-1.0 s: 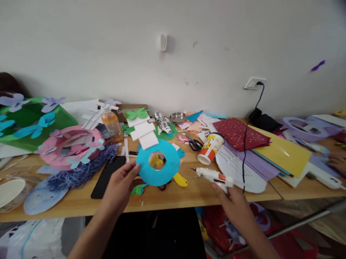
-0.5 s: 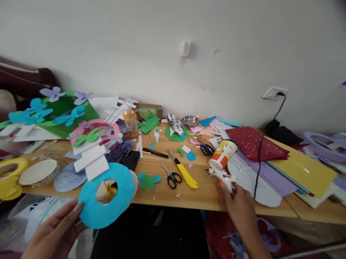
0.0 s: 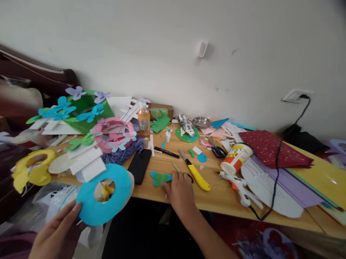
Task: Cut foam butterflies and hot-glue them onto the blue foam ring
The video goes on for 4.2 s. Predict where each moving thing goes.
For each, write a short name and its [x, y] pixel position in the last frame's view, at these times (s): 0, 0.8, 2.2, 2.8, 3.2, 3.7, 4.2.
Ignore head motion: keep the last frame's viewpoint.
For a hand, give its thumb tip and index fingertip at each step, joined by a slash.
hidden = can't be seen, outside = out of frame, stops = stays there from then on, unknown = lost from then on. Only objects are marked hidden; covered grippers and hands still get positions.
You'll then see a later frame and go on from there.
blue foam ring craft with white fence: [104, 192] [138, 187] [155, 197] [156, 196] [155, 194] [157, 192] [157, 188]
blue and green layered foam butterfly: [161, 178] [179, 214] [172, 203] [173, 201] [170, 196] [171, 193] [171, 189]
left hand: [89, 204]/[87, 197] [119, 199]/[119, 188] [136, 204]/[138, 195] [137, 203]/[139, 194] [138, 200]/[140, 191] [141, 195]/[143, 188] [143, 190]/[145, 185]
right hand: [164, 183]/[168, 177] [193, 228]/[184, 224] [176, 199]/[178, 198] [177, 198]/[179, 195] [182, 203]/[170, 198] [178, 202]/[169, 195] [179, 201]/[170, 189]

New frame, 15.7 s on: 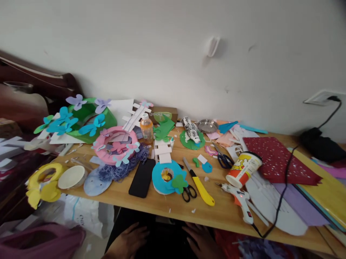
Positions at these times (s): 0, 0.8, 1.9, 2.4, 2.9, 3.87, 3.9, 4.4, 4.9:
small green foam butterfly: [196, 162] [196, 162] [196, 162] [194, 163] [192, 164] [177, 242] [178, 243] [172, 237] [160, 223]

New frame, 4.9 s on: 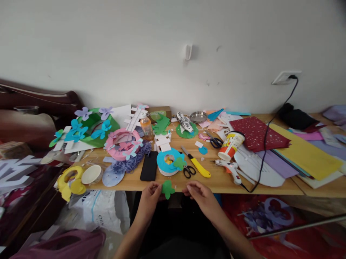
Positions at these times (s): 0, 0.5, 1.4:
blue foam ring craft with white fence: [169, 160] [169, 160] [187, 145]
blue and green layered foam butterfly: [180, 163] [180, 163] [199, 154]
small green foam butterfly: [168, 189] [190, 187] [195, 182]
left hand: [164, 184]/[162, 188] [161, 177]/[162, 177] [180, 149]/[179, 150]
right hand: [187, 186]/[185, 187] [192, 185]/[193, 187] [192, 205]/[186, 203]

